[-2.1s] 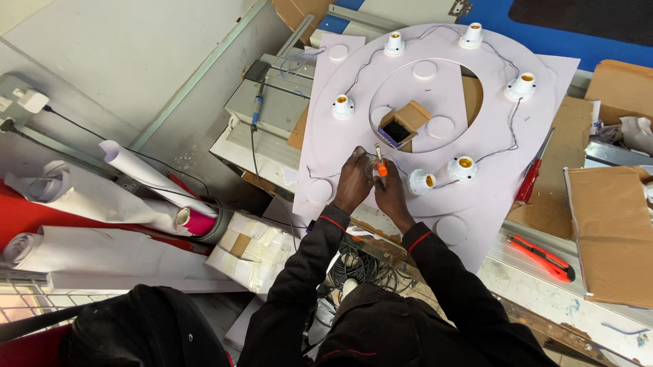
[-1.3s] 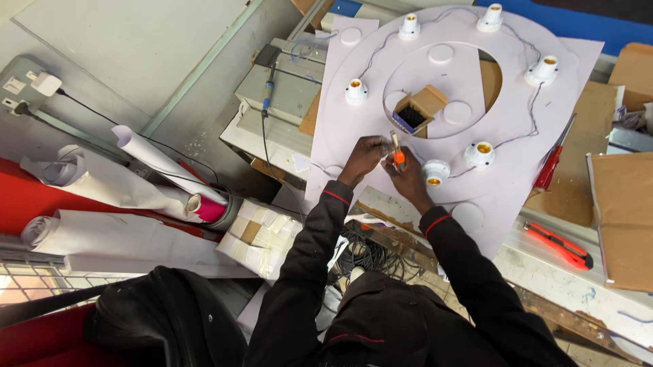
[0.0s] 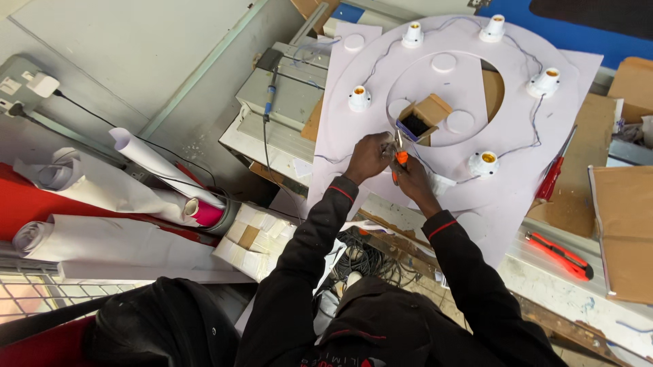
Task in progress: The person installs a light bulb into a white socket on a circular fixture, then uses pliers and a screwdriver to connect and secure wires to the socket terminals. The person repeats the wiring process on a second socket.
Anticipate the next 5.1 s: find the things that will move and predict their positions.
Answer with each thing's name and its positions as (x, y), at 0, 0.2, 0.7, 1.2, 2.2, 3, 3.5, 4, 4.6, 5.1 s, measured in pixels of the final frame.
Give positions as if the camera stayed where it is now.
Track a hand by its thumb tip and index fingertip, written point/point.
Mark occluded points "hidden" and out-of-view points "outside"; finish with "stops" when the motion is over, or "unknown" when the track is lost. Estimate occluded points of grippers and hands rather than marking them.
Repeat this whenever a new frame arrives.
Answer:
orange-handled pliers: (401, 155) (401, 156) (403, 156) (394, 160) (415, 156) (461, 166) (452, 188) (477, 185) (478, 153) (469, 155)
thin wire offcut: (332, 159) (329, 163) (326, 146) (322, 130) (326, 87) hidden hidden hidden (324, 109) (324, 109)
twisted blue-white socket lead wire: (418, 153) (419, 157) (427, 162) (422, 168) hidden hidden hidden (445, 166) (446, 159) (439, 163)
left hand: (390, 153)/(388, 151) (391, 147)/(396, 151) (393, 150)/(397, 151) (373, 123)/(374, 123) (335, 81)/(339, 75) (415, 167)/(411, 155) (417, 170)/(410, 162) (435, 159)/(441, 149) (438, 160)/(448, 153) (433, 169)/(444, 165)
right hand: (393, 163)/(393, 171) (390, 155)/(393, 160) (391, 159)/(399, 148) (380, 161)/(386, 165) (403, 154)/(400, 158) (450, 165)/(452, 167) (440, 193)/(442, 186) (456, 185)/(465, 196) (452, 155)/(463, 144) (443, 160)/(453, 149)

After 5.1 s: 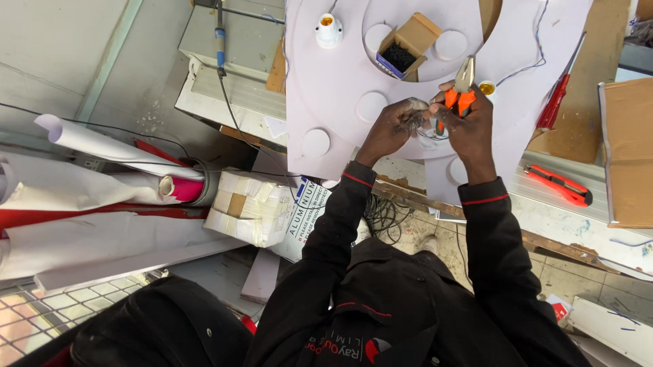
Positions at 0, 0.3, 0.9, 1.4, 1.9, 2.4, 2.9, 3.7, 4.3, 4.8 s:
orange-handled pliers: (460, 96) (523, 109) (541, 126) (525, 114) (501, 108) (598, 59) (587, 99) (538, 103) (528, 101) (566, 87)
twisted blue-white socket lead wire: (426, 112) (452, 119) (470, 118) (466, 112) (452, 91) (484, 92) (486, 107) (482, 71) (472, 78) (455, 90)
left hand: (420, 118)/(432, 112) (441, 113)/(446, 106) (464, 101)/(464, 104) (477, 95)/(467, 102) (448, 88)/(450, 99) (478, 84)/(477, 100) (455, 68)/(469, 74) (484, 78)/(479, 85) (475, 77)/(471, 96) (447, 85)/(457, 92)
right hand: (431, 106)/(441, 91) (459, 102)/(467, 90) (467, 116)/(468, 101) (460, 111)/(465, 91) (452, 108)/(446, 93) (510, 58)/(522, 41) (491, 109)/(500, 72) (475, 95)/(477, 77) (467, 100)/(467, 90) (501, 77)/(515, 68)

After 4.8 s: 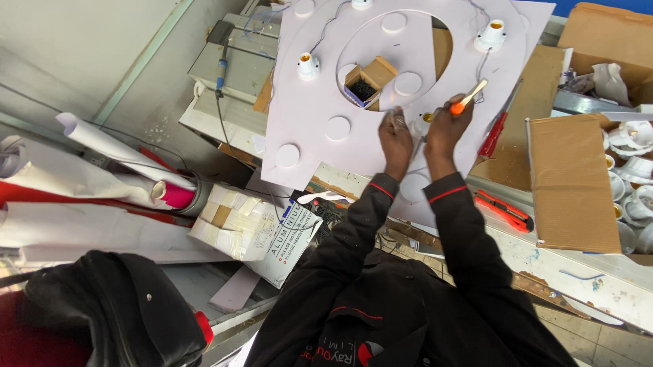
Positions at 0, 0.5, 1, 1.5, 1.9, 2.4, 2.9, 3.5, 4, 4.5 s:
orange-handled pliers: (459, 106) (483, 122) (493, 137) stops
white bulb socket: (402, 151) (402, 151) (402, 151) (377, 137) (367, 138) stops
small clear-handled screwdriver: hidden hidden (494, 143) (494, 143) (494, 143) hidden hidden hidden hidden (503, 113)
twisted blue-white socket lead wire: (400, 115) (393, 109) (375, 120) (362, 129) (357, 125) (361, 132) (351, 128) stops
left hand: (397, 112)/(406, 119) (394, 106)/(405, 116) (363, 108)/(377, 114) (344, 118)/(357, 120) (359, 120)/(369, 122) (348, 123)/(359, 125) (336, 123)/(340, 115) (325, 125)/(329, 111) (310, 114)/(315, 107) (338, 122)/(343, 113)
right hand: (445, 109)/(453, 101) (471, 120)/(493, 116) (454, 128)/(464, 118) (390, 152)/(391, 130) (381, 151)/(383, 134) (473, 140)/(480, 128) (492, 133)/(500, 108) (493, 133)/(503, 99) (498, 129)/(507, 106) (506, 124)/(523, 109)

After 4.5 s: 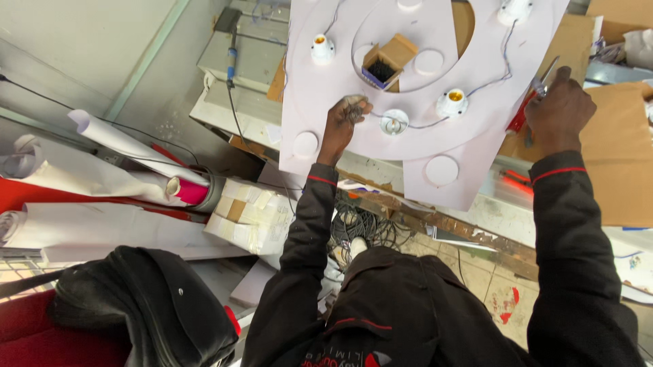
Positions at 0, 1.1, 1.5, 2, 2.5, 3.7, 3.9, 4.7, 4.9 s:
small clear-handled screwdriver: (539, 89) (389, 92) (415, 96) (408, 101) (401, 100) (399, 90) (400, 90) (397, 92) (393, 94)
left hand: (360, 108)/(365, 99) (393, 93)/(394, 79) (383, 122)/(367, 130) (414, 139)/(402, 113) (413, 136)/(401, 111) (412, 138)/(396, 122) stops
right hand: (538, 102)/(558, 84) (390, 105)/(398, 80) (409, 100)/(421, 72) (409, 103)/(409, 77) (402, 104)/(398, 83) (406, 98)/(393, 80) (400, 103)/(394, 83) (393, 97)/(391, 84) (388, 100)/(379, 89)

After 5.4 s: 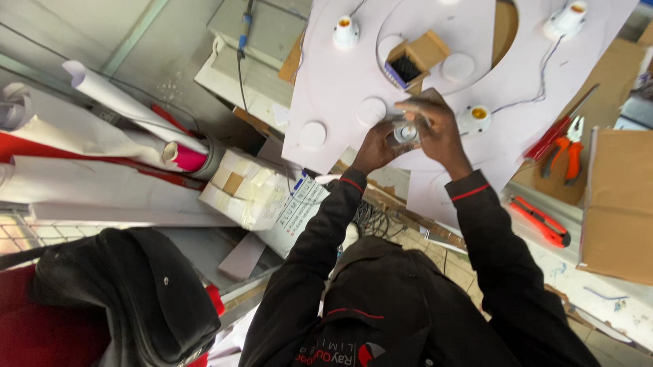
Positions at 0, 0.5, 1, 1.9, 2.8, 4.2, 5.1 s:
white bulb socket: (405, 133) (407, 131) (407, 130) (405, 132) (403, 131) (415, 116) (400, 112)
small clear-handled screwdriver: (410, 116) (413, 115) (416, 116) (416, 115) (415, 115) (426, 102) (406, 88)
left hand: (418, 144)/(409, 123) (421, 145)/(411, 124) (420, 146)/(411, 124) (420, 147)/(411, 125) (417, 148)/(407, 127) (419, 132)/(417, 107) (397, 120)/(401, 104)
right hand: (410, 111)/(396, 106) (416, 108)/(406, 104) (415, 107)/(406, 102) (414, 109)/(403, 103) (406, 109)/(403, 103) (423, 98)/(422, 90) (405, 76)/(401, 59)

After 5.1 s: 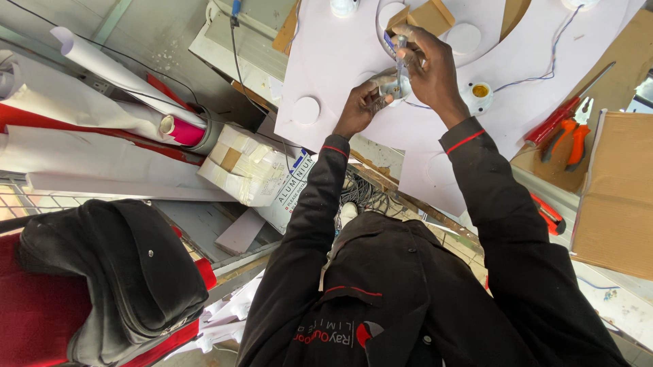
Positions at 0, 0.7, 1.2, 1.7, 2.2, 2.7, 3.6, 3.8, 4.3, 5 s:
white bulb socket: (395, 88) (396, 92) (397, 95) (397, 95) (397, 95) (395, 96) (394, 100) stops
small clear-handled screwdriver: (400, 61) (409, 57) (407, 63) (409, 64) (409, 66) (407, 68) (394, 72) (395, 72) (394, 77) (391, 76)
left hand: (393, 96)/(398, 79) (404, 113)/(399, 91) (404, 114)/(399, 92) (404, 115)/(398, 92) (405, 114)/(396, 92) (404, 115)/(396, 92) (405, 117)/(396, 97) stops
right hand: (399, 48)/(395, 29) (408, 53)/(407, 33) (401, 63)/(404, 40) (403, 63)/(409, 40) (403, 62)/(412, 34) (400, 65)/(407, 40) (387, 73)/(390, 49) (389, 73)/(393, 50) (384, 76)/(384, 55) (392, 73)/(394, 52)

